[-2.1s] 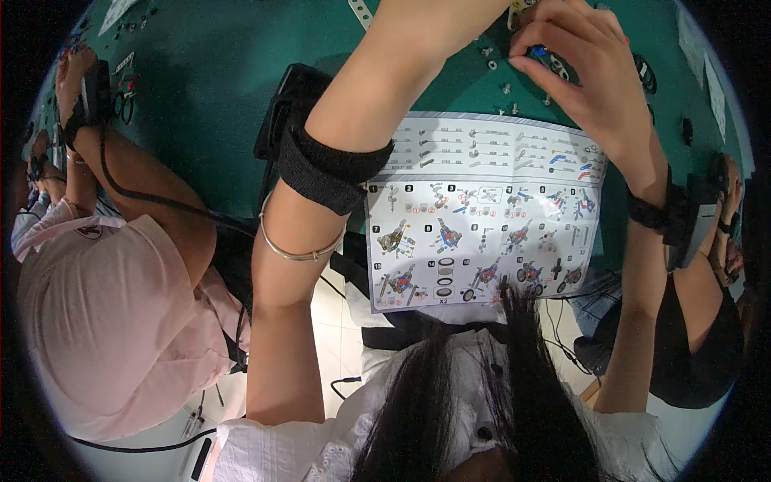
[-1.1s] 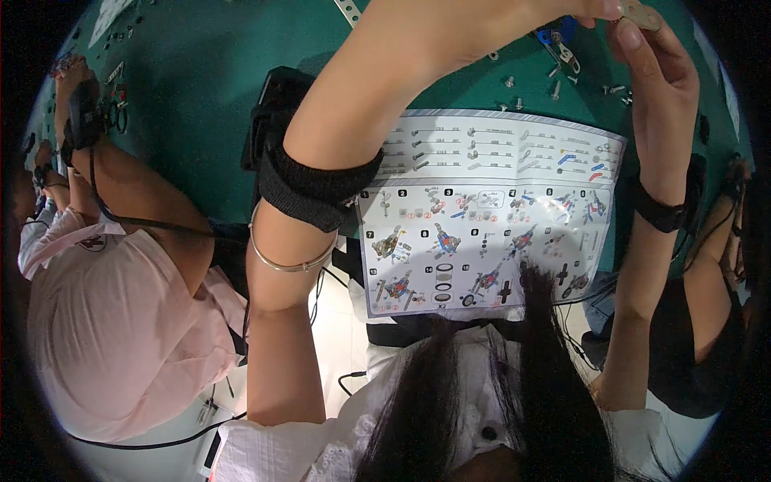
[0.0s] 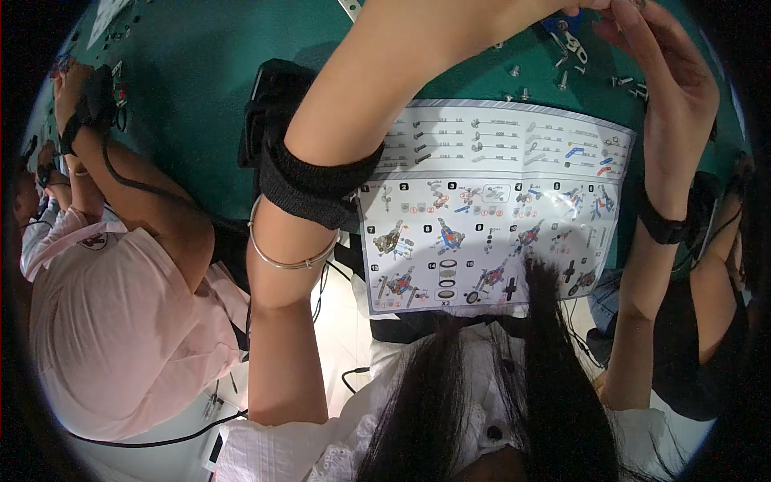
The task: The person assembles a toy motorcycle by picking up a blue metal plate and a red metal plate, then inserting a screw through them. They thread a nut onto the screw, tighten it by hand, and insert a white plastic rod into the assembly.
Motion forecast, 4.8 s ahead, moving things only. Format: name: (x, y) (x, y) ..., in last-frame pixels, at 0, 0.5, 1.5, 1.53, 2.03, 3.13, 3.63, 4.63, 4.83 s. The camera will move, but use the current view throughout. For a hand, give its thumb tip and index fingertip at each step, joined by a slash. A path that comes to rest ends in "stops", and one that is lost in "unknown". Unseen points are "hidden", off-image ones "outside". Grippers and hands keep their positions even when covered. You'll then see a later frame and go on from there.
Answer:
left hand: outside (617, 1)/outside outside outside outside outside outside outside outside
right hand: (620, 3)/outside outside/(615, 5) outside outside (616, 16)/(615, 8) (597, 28)/(605, 18) (599, 25)/(604, 21) (609, 24)/(618, 12) (605, 23)/(618, 12)

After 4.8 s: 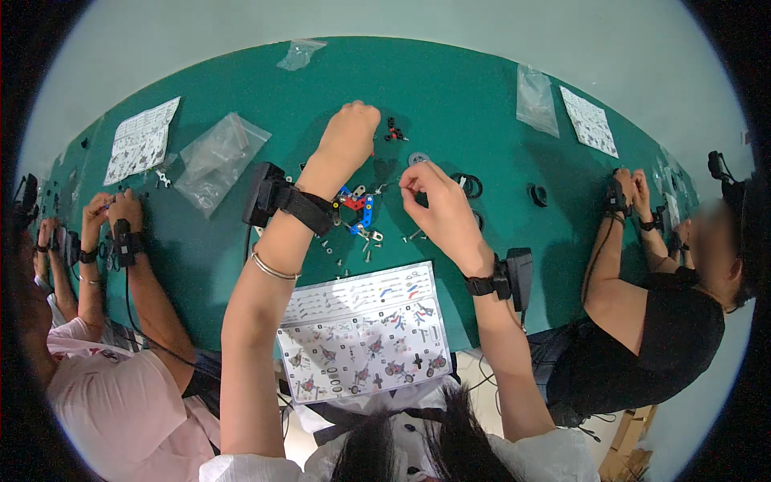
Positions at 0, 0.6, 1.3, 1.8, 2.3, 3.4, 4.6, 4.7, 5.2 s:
left hand: (364, 126)/(364, 126) (381, 157)/(372, 151) (370, 214)/(358, 205) (374, 220)/(362, 210) (370, 220)/(358, 204) (370, 220)/(355, 210) (369, 220)/(356, 220) (367, 219)/(356, 220) (365, 217)/(356, 214)
right hand: (408, 194)/(411, 182) (401, 195)/(404, 183) (381, 219)/(386, 206) (382, 225)/(393, 210) (381, 231)/(399, 205) (376, 235)/(391, 218) (379, 222)/(389, 208) (379, 221)/(383, 205) (376, 220)/(373, 211)

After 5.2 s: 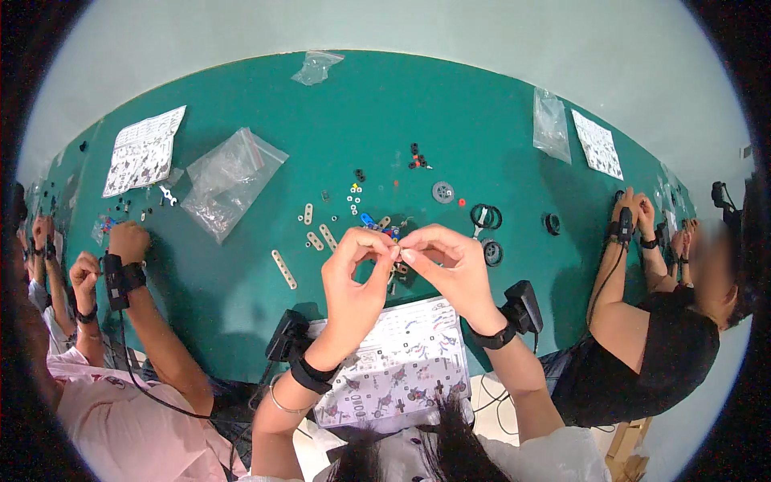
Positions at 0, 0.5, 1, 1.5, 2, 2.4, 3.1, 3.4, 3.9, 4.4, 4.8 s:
small silver screw: (398, 247) (401, 247) (402, 251) (400, 250) (408, 241) (410, 238) (412, 224) (410, 226) hidden hidden hidden
left hand: (393, 252)/(385, 249) (401, 257)/(389, 250) (397, 259)/(386, 258) (394, 258)/(385, 264) (400, 253)/(396, 247) (400, 248)/(398, 242) (348, 232)/(351, 215) (366, 246)/(365, 220) (370, 247)/(368, 221) (369, 245)/(381, 227) (369, 252)/(378, 235)
right hand: (404, 255)/(400, 245) (410, 252)/(406, 242) (413, 255)/(412, 246) (407, 256)/(406, 244) (413, 248)/(415, 239) (417, 245)/(419, 233) (417, 231)/(416, 221) (414, 232)/(415, 221) (401, 245)/(402, 234) (395, 247)/(396, 239) (392, 256)/(392, 249)

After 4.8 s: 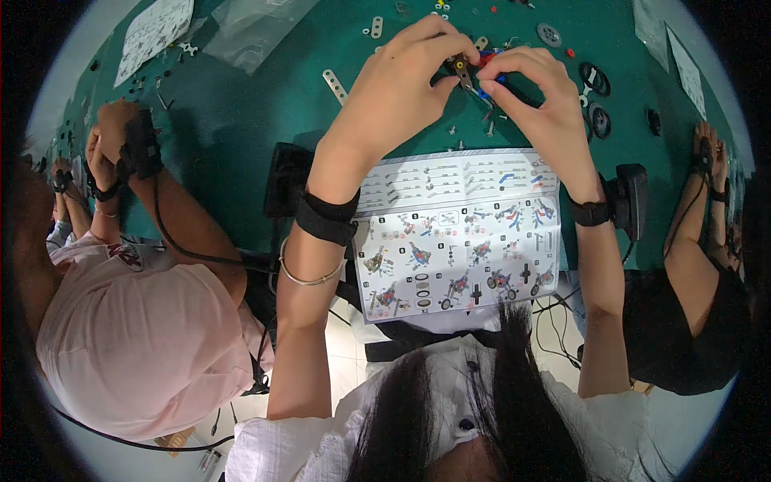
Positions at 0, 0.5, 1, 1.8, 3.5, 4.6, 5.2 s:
left hand: (455, 80)/(472, 57) (464, 74)/(469, 52) (463, 68)/(460, 49) (464, 61)/(459, 47) (487, 30)/(481, 28) (498, 23)/(483, 12) (509, 28)/(506, 35)
right hand: (489, 85)/(490, 76) (487, 85)/(488, 73) (494, 83)/(490, 69) (490, 77)/(498, 80) (498, 65)/(502, 63) (510, 62)/(516, 58) (517, 63)/(524, 62)

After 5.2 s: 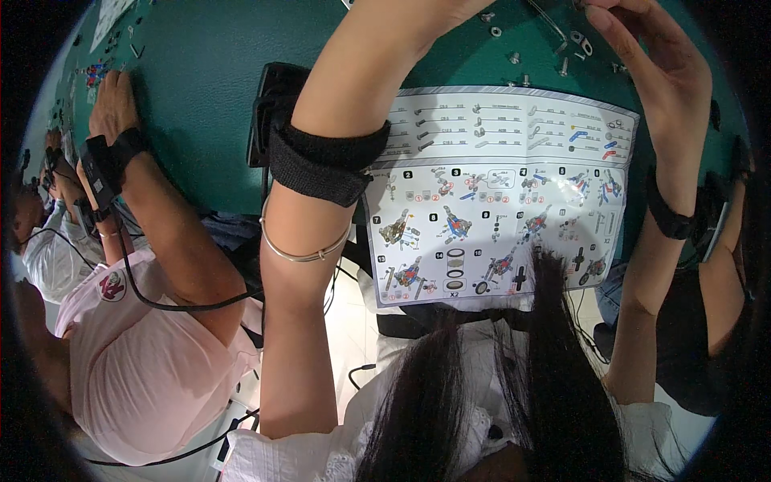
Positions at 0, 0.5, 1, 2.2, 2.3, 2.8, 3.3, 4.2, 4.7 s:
red and blue toy motorcycle assembly: hidden hidden outside outside outside outside outside (542, 12) (536, 7)
left hand: outside outside outside outside outside outside (509, 10)/outside (531, 33)/(547, 14) (512, 29)/(544, 11)
right hand: (584, 6)/(593, 6) (581, 7)/(588, 9) (646, 29)/(644, 9) (602, 16)/outside (602, 16)/outside (589, 18)/(591, 0) (570, 29)/(566, 22) (562, 27)/(556, 11) (579, 28)/outside

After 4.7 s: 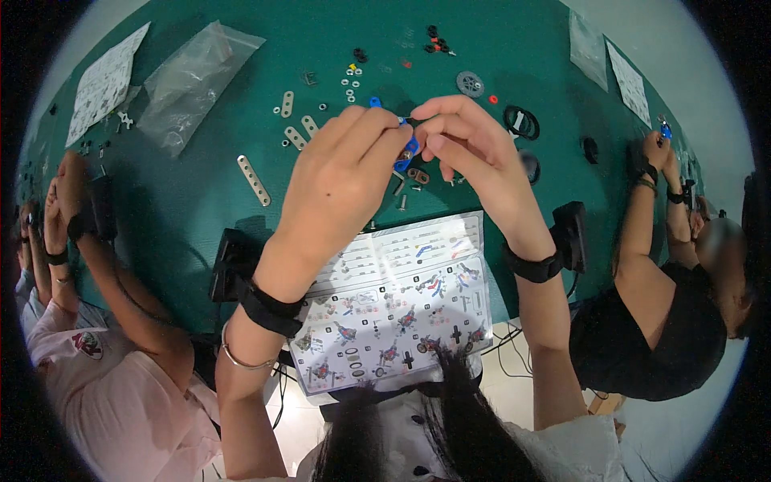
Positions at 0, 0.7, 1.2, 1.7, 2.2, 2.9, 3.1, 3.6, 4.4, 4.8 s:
red and blue toy motorcycle assembly: (399, 131) (406, 137) (409, 137) (405, 132) (379, 125) (358, 112) (361, 111) (362, 115) (404, 132) (412, 145)
short three-hole metal strip: (287, 104) (287, 104) (295, 98) (296, 108) (331, 45) (384, 107) (385, 104) (384, 113) (420, 126) (436, 140)
left hand: (384, 154)/(402, 135) (388, 152)/(405, 136) (396, 156)/(408, 138) (391, 158)/(403, 140) (374, 144)/(385, 123) (355, 114)/(358, 98) (356, 113)/(361, 96) (357, 116)/(364, 100) (385, 134)/(386, 120) (398, 145)/(403, 132)
right hand: (429, 140)/(416, 118) (422, 84)/(415, 74) (307, 103)/(306, 85) (312, 101)/(325, 89) (349, 62)/(354, 51) (396, 119)/(402, 105) (396, 115)/(405, 102) (394, 121)/(404, 106) (443, 125)/(436, 112) (443, 144)/(440, 127)

